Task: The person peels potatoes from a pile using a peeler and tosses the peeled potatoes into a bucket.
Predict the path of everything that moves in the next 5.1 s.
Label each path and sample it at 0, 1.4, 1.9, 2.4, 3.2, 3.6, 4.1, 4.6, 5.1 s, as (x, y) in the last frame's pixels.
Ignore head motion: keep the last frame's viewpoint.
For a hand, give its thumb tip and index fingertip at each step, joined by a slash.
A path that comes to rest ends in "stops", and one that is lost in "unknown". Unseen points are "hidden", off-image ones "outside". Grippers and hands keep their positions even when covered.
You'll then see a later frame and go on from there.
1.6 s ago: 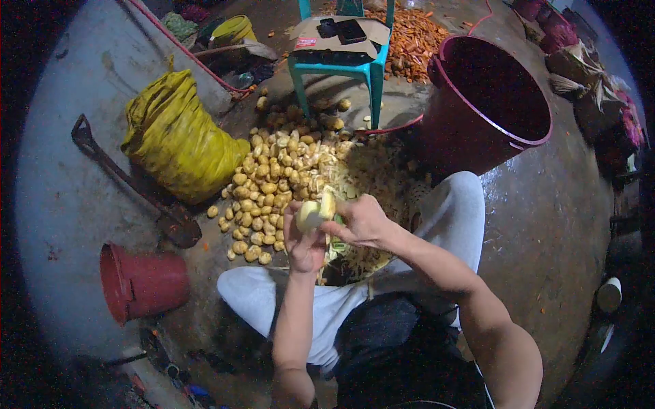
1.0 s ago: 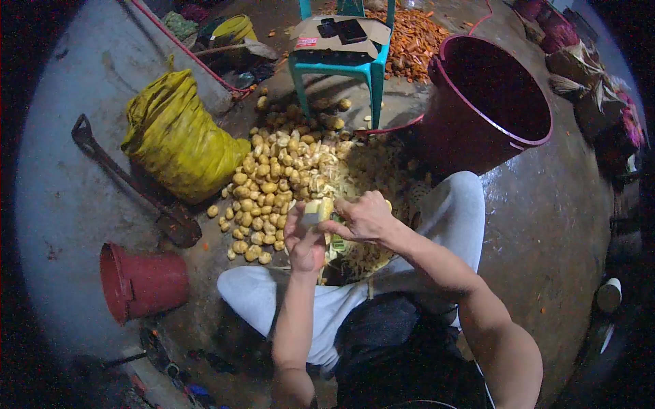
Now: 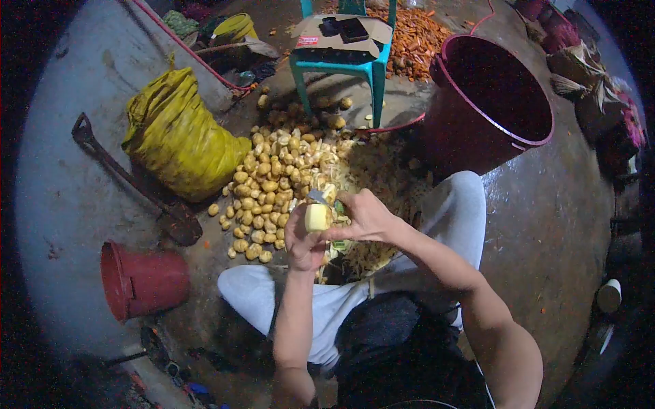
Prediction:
small peeled potato: (317, 218) (319, 219) (317, 213) (317, 212) (314, 218) (319, 215) (301, 215) (248, 233) (239, 229)
green-handled knife: (323, 198) (324, 200) (326, 207) (321, 221) (323, 216) (326, 195) (332, 186) hidden hidden
left hand: (318, 234)/(308, 203) (316, 236)/(307, 203) (318, 232)/(304, 201) (318, 232)/(303, 206) (316, 234)/(304, 204) (312, 230)/(300, 204) (287, 226)/(296, 207) (247, 239)/(241, 227) (239, 235)/(232, 221)
right hand: (326, 234)/(346, 209) (325, 241)/(350, 214) (323, 232)/(346, 214) (321, 234)/(344, 221) (321, 235)/(344, 218) (328, 207)/(344, 212) (337, 182)/(350, 204) (345, 231)/(347, 230) (343, 251)/(342, 248)

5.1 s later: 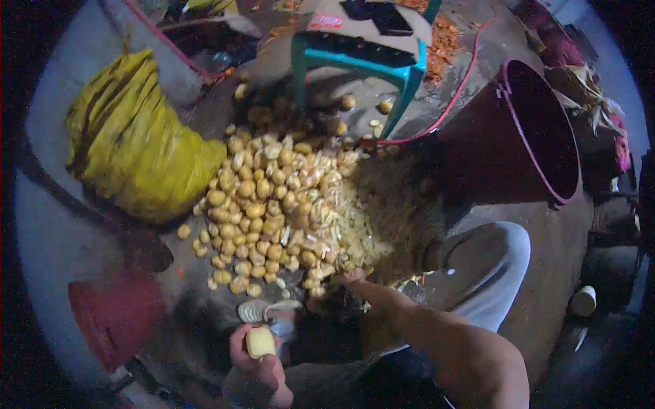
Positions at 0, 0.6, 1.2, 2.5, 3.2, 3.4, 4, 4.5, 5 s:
small peeled potato: (261, 343) (313, 311) (407, 316) (410, 344) (402, 340) (401, 338) (415, 341) (410, 348) (399, 345)
green-handled knife: hidden hidden (447, 256) (447, 262) (459, 238) (467, 234) (446, 257) (455, 264) (461, 258)
green vegetable peeler: hidden hidden (450, 315) (448, 339) (456, 315) (465, 314) (443, 345) (453, 353) (444, 350)
left hand: (271, 360)/(243, 324) (323, 318)/(300, 295) (410, 327)/(399, 305) (413, 358)/(404, 328) (407, 355)/(394, 321) (405, 355)/(389, 316) (417, 351)/(400, 322) (416, 362)/(399, 328) (405, 359)/(389, 324)
right hand: (345, 281)/(342, 277) (372, 248)/(370, 241) (431, 296)/(432, 258) (427, 310)/(430, 275) (430, 287)/(433, 250) (431, 290)/(436, 254) (425, 312)/(421, 274) (431, 318)/(430, 281) (430, 311)/(433, 272)

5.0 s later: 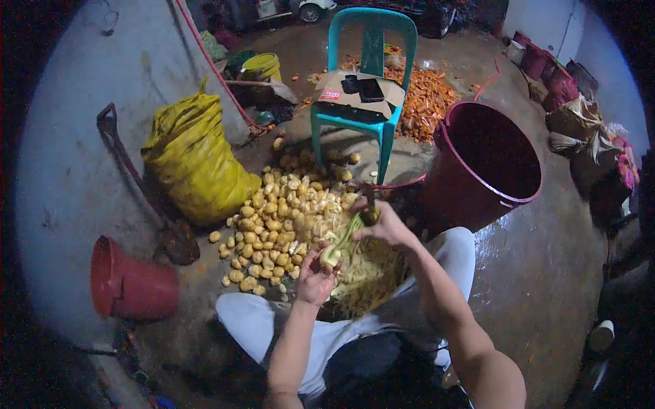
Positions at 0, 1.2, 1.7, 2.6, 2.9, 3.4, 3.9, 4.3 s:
small peeled potato: (330, 258) (333, 257) (334, 259) (310, 247) (320, 252) (331, 257) (328, 258) (338, 266)
green vegetable peeler: (344, 237) (351, 230) (353, 223) (352, 227) (349, 231) (340, 241) (346, 226) (346, 245)
left hand: (331, 265)/(325, 242) (334, 268)/(328, 247) (335, 269)/(328, 246) (309, 253)/(307, 236) (318, 257)/(316, 242) (325, 262)/(326, 246) (326, 265)/(325, 250) (338, 271)/(333, 255)
right hand: (353, 238)/(354, 212) (355, 228)/(359, 205) (354, 230)/(359, 205) (356, 221)/(362, 200) (350, 228)/(355, 206) (343, 237)/(346, 213) (351, 219)/(359, 199) (350, 230)/(351, 208)

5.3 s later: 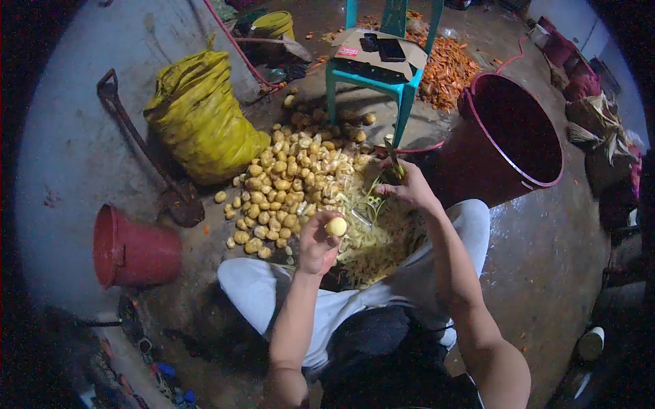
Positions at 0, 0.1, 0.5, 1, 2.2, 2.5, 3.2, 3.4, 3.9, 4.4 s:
small peeled potato: (337, 227) (335, 225) (328, 224) (344, 228) hidden hidden hidden (274, 213) (332, 190) (337, 220)
green-handled knife: (393, 158) (392, 159) (392, 164) (399, 157) (404, 170) (398, 185) (390, 188) (387, 192) (355, 178) (381, 182)
green vegetable peeler: (372, 202) (372, 203) (370, 205) (368, 195) (378, 203) (378, 213) (377, 209) (375, 216) (356, 200) (376, 209)
large oval potato: hidden hidden hidden hidden hidden hidden (265, 213) (266, 202) (331, 168) (342, 195)
left hand: (337, 239)/(335, 216) (333, 237)/(333, 214) (328, 235)/(327, 212) (349, 239)/(338, 221) (312, 254)/(312, 255) (298, 246)/(294, 244) (265, 210)/(266, 215) (266, 205)/(269, 202) (330, 176)/(326, 166) (341, 202)/(338, 190)
right hand: (376, 190)/(383, 169) (375, 192)/(382, 170) (372, 193)/(379, 174) (371, 181)/(378, 163) (386, 185)/(389, 168) (394, 191)/(392, 180) (388, 199)/(385, 179) (387, 203)/(382, 184) (367, 188)/(364, 169) (386, 190)/(383, 171)

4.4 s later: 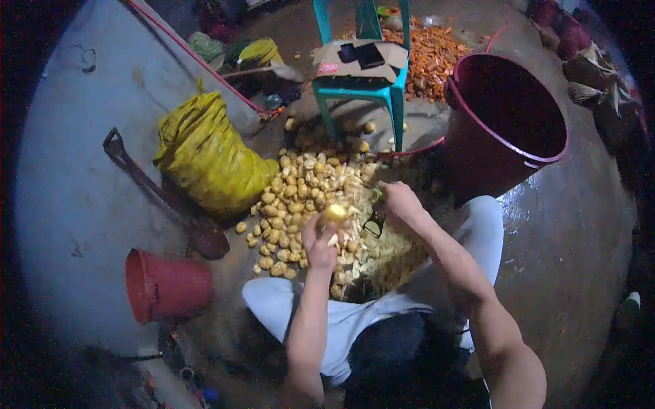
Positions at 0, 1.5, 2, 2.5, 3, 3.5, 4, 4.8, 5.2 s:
green-handled knife: (376, 193) (378, 168) (373, 172) (373, 171) (380, 160) (369, 175) (365, 179) (362, 186) (376, 170)
green vegetable peeler: (376, 220) (357, 210) (353, 209) (350, 212) (358, 201) (352, 213) (342, 223) (344, 229) (353, 209)
large oval potato: (334, 215) (338, 237) (335, 236) (329, 239) (329, 237) (331, 235) stops
left hand: (332, 222)/(329, 211) (331, 253)/(335, 225) (330, 247)/(328, 222) (320, 252)/(324, 223) (319, 253)/(325, 220) (327, 251)/(323, 224) (327, 243)/(326, 219) (338, 255)/(333, 221) (329, 258)/(330, 226)
right hand: (382, 200)/(376, 182) (358, 198)/(363, 181) (359, 198)/(365, 180) (358, 194)/(363, 182) (362, 187)/(367, 179) (355, 200)/(359, 188) (351, 202)/(357, 189) (350, 212)/(354, 195) (359, 193)/(364, 181)

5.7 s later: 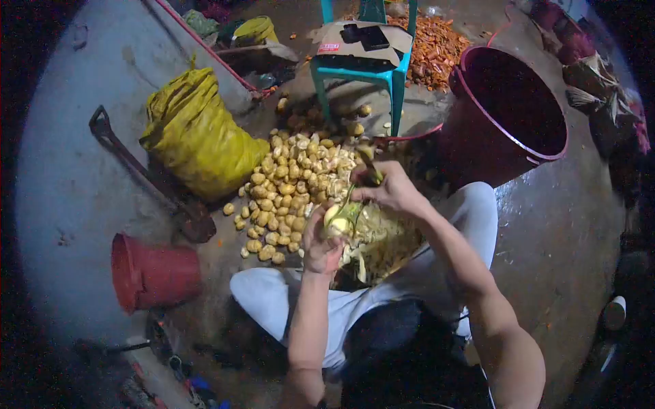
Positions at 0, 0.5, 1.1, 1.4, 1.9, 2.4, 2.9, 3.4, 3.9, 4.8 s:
small peeled potato: hidden hidden hidden (320, 233) hidden hidden hidden (327, 235) (338, 248) (343, 248)
green-handled knife: (369, 167) (378, 153) (382, 148) (388, 144) (378, 155) (375, 162) (387, 144) (386, 147) (366, 182) (372, 178)
green vegetable peeler: (348, 212) (352, 200) (355, 194) (357, 185) (350, 198) (352, 204) (363, 185) (361, 191) (344, 216) (344, 215)
large oval potato: (337, 220) (335, 219) (331, 217) (327, 209) (334, 224) (341, 220) (339, 226) (328, 213) (334, 231) (333, 231)
left hand: (337, 238)/(330, 200) (327, 235)/(325, 205) (322, 235)/(328, 206) (311, 227)/(323, 200) (320, 228)/(335, 205) (350, 235)/(336, 204) (337, 251)/(338, 212) (310, 218)/(325, 204) (320, 218)/(333, 215) (323, 216)/(337, 213)
right hand: (355, 195)/(360, 179) (357, 185)/(362, 170) (359, 180)/(364, 166) (367, 169)/(372, 156) (357, 181)/(361, 170) (357, 181)/(362, 173) (366, 166)/(371, 158) (364, 170)/(370, 163) (354, 191)/(353, 181) (351, 192)/(351, 180)

